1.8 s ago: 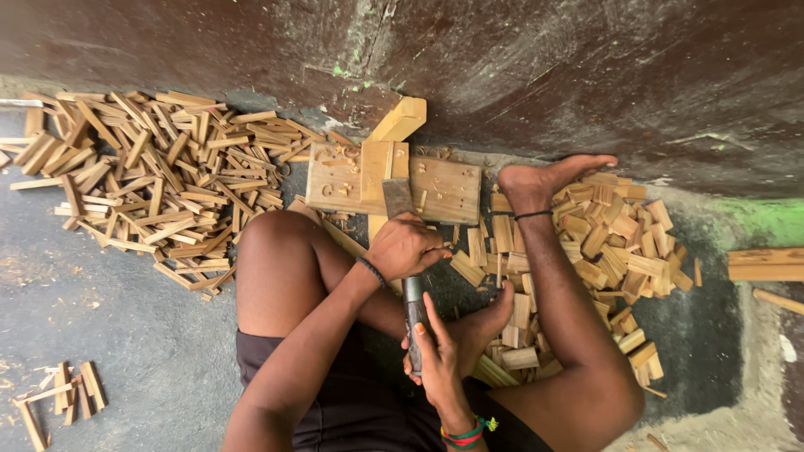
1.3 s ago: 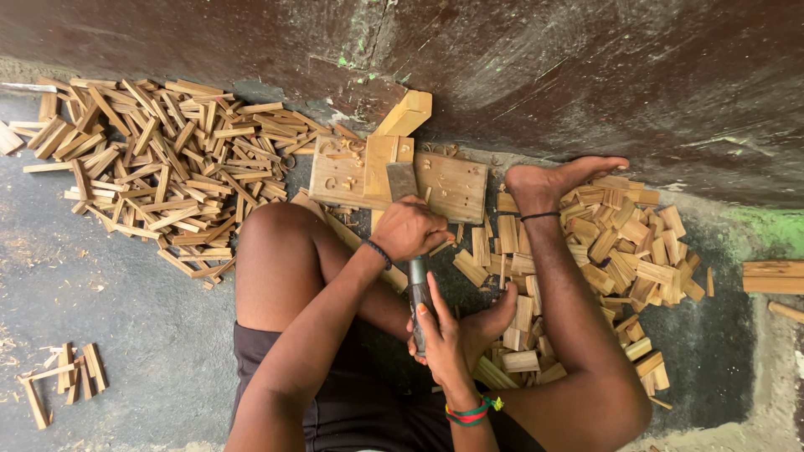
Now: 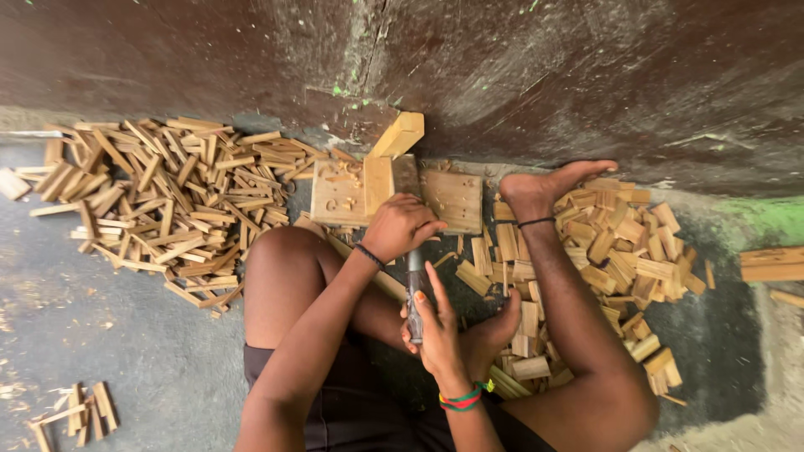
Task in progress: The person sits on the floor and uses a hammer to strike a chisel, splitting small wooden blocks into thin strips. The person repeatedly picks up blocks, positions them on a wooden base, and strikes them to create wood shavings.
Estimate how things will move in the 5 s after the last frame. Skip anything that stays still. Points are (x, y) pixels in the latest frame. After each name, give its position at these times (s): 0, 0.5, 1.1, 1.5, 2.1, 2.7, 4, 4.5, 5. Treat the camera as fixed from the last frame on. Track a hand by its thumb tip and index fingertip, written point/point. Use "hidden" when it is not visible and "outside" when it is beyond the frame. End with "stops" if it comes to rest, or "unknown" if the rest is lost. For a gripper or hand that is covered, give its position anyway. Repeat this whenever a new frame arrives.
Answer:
wide chisel with teal blade: (413, 251) (428, 285) (414, 277) (414, 265) (408, 241) (507, 270) (473, 266) (483, 284) (477, 281)
left hand: (445, 228)/(431, 226) (462, 258)/(449, 252) (450, 238)/(426, 242) (450, 225)/(427, 231) (451, 203)/(429, 207) (408, 207)/(381, 180) (51, 433)/outside (133, 422)/(93, 419) (139, 307)/(100, 303)
right hand: (419, 296)/(430, 264) (432, 338)/(445, 302) (414, 330)/(431, 292) (413, 316)/(431, 279) (399, 285)/(422, 250) (498, 305)/(512, 284) (462, 302)/(483, 284) (463, 319)/(489, 298) (456, 318)/(485, 297)

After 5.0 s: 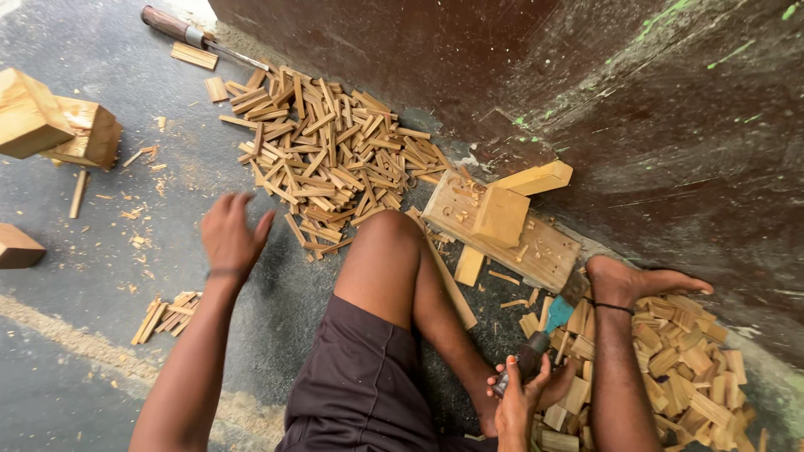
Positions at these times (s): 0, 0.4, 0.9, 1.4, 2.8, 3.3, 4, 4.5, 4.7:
wide chisel with teal blade: (543, 335) (542, 335) (552, 338) (546, 340) (548, 342) (553, 347) (500, 321) stops
left hand: (273, 215)/(250, 198) (323, 162)/(315, 160) (425, 177)/(438, 168) (507, 227)/(524, 228) (505, 237)/(510, 200) (520, 245)/(527, 190) (552, 333)/(529, 314) (555, 324)/(531, 311) (554, 323)/(532, 309)
right hand: (511, 359)/(543, 354) (509, 358)/(542, 354) (518, 359)/(550, 357) (508, 364)/(544, 362) (507, 366)/(546, 363) (510, 370)/(550, 365) (491, 369)/(504, 349) stops

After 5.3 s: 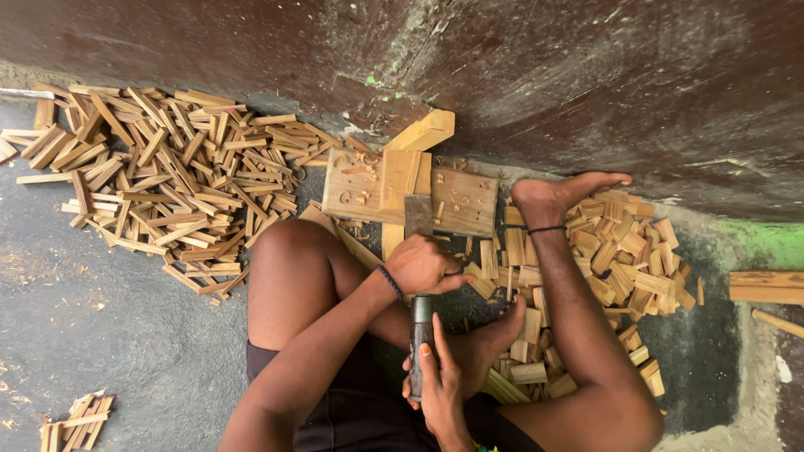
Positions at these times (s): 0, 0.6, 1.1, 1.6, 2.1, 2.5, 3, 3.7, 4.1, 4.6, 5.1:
wide chisel with teal blade: (421, 296) (420, 291) (425, 247) (476, 274) (462, 282) (464, 282) (469, 284) (474, 292) (457, 295) (435, 294) (432, 294)
thin wooden strip: (413, 173) (413, 173) (413, 173) (413, 173) (413, 173) (388, 174) (416, 173) stops
left hand: (470, 283)/(442, 277) (465, 273)/(439, 267) (472, 239)/(456, 223) (420, 213)/(403, 178) (423, 208)/(413, 180) (419, 204)/(401, 179) (411, 206)/(393, 177) (409, 218)/(391, 164) (455, 244)/(440, 196) (476, 283)/(455, 275) (470, 280)/(455, 271)
right hand: (425, 349)/(436, 317) (417, 338)/(434, 305) (418, 288)/(435, 258) (464, 316)/(479, 291) (444, 325)/(470, 299) (442, 328)/(471, 299) (451, 328)/(476, 302) (457, 341)/(485, 312) (455, 346)/(473, 315) (447, 347)/(452, 315) (442, 345)/(449, 315)

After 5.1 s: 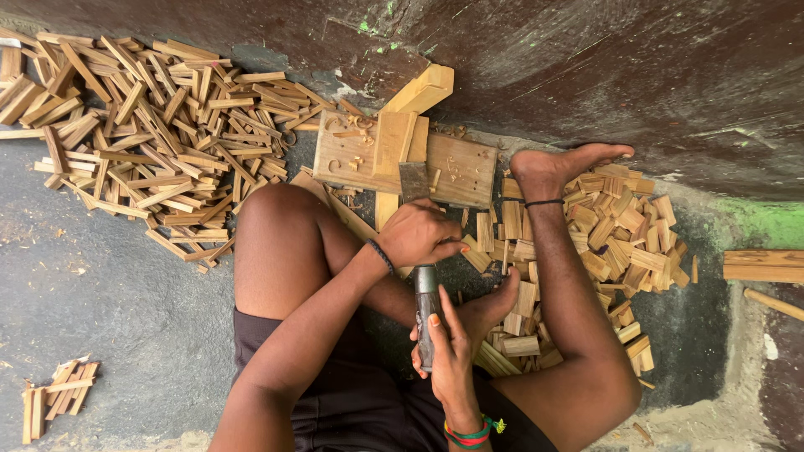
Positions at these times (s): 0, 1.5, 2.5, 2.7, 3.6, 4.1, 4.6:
wide chisel with teal blade: (423, 266) (418, 222) (420, 243) (422, 244) (445, 229) (460, 249) (455, 248)
left hand: (463, 252)/(447, 243) (462, 202)/(454, 193) (463, 224)/(443, 215) (462, 224)/(440, 217) (408, 186)/(384, 142) (403, 190)/(401, 147) (418, 190)/(410, 148)
right hand: (433, 317)/(440, 288) (414, 262)/(430, 233) (419, 291)/(431, 261) (418, 291)/(433, 260) (438, 271)/(450, 246) (448, 288)/(461, 269) (439, 287)/(459, 267)

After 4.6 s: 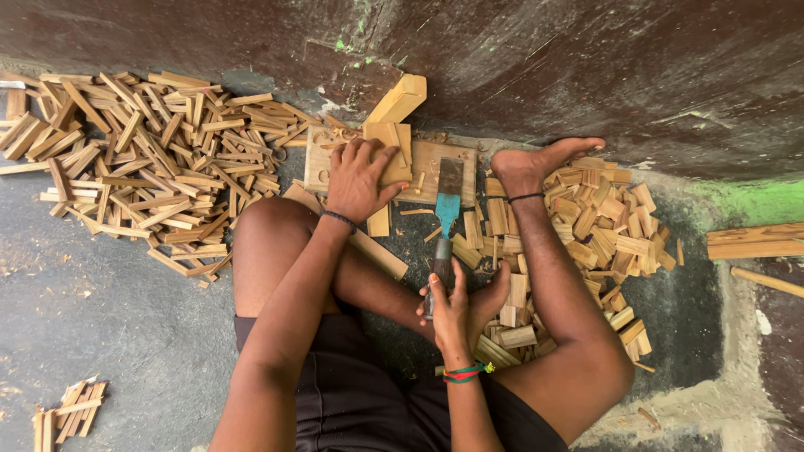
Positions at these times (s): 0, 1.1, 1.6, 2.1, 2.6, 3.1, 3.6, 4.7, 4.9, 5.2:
wide chisel with teal blade: (445, 241) (448, 240) (455, 253) (418, 261) (416, 260) (416, 258) (413, 256) (401, 212) (402, 213) (447, 229)
thin wooden strip: (382, 148) (364, 147) (389, 143) stops
left hand: (405, 186)/(394, 146) (387, 170)/(372, 146) (401, 179)/(370, 133) (458, 242)/(439, 238) (456, 240)/(435, 236) (456, 236)/(433, 234) (451, 229)/(430, 228) (447, 188)/(432, 179) (423, 190)/(411, 184) (379, 164)/(366, 143)
right hand: (433, 278)/(451, 259) (436, 285)/(435, 279) (442, 299)/(455, 279) (425, 318)/(437, 285) (436, 307)/(435, 280) (436, 305)/(436, 279) (426, 304)/(431, 276) (403, 250)/(414, 225) (420, 254)/(419, 230) (457, 276)/(456, 250)

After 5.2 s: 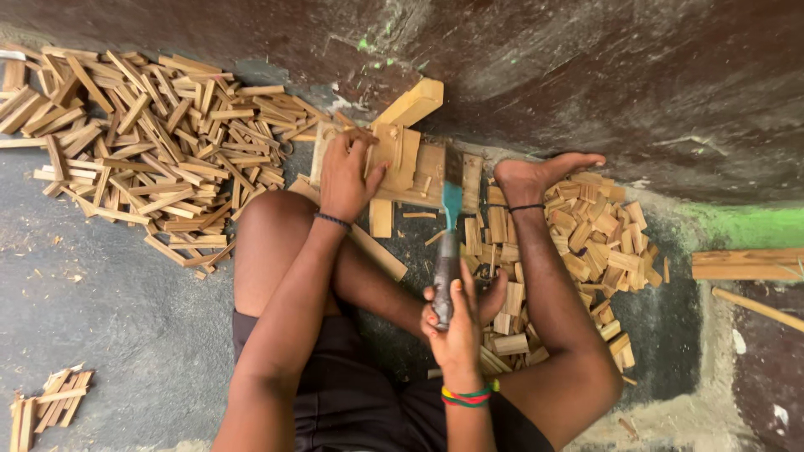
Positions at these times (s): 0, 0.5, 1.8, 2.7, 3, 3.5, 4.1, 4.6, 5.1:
wide chisel with teal blade: (450, 235) (448, 260) (447, 263) (445, 264) (445, 263) (426, 262) (420, 261) (412, 254) (409, 217)
thin wooden strip: (398, 149) (382, 152) (376, 145) (371, 140) (387, 140) (403, 132) (403, 132) (403, 132) hidden
left hand: (387, 165)/(375, 143) (396, 179)/(393, 158) (398, 173)/(389, 147) (399, 171)/(385, 146) (401, 176)/(382, 130) (466, 254)/(456, 237) (455, 243)/(435, 236) (447, 234)/(432, 228) (448, 200)/(440, 193)
right hand: (458, 282)/(458, 256) (448, 301)/(458, 278) (447, 306)/(460, 283) (445, 308)/(459, 285) (443, 311)/(460, 285) (436, 314)/(442, 287) (428, 312)/(435, 285) (406, 302)/(424, 269) (414, 259)/(422, 234)

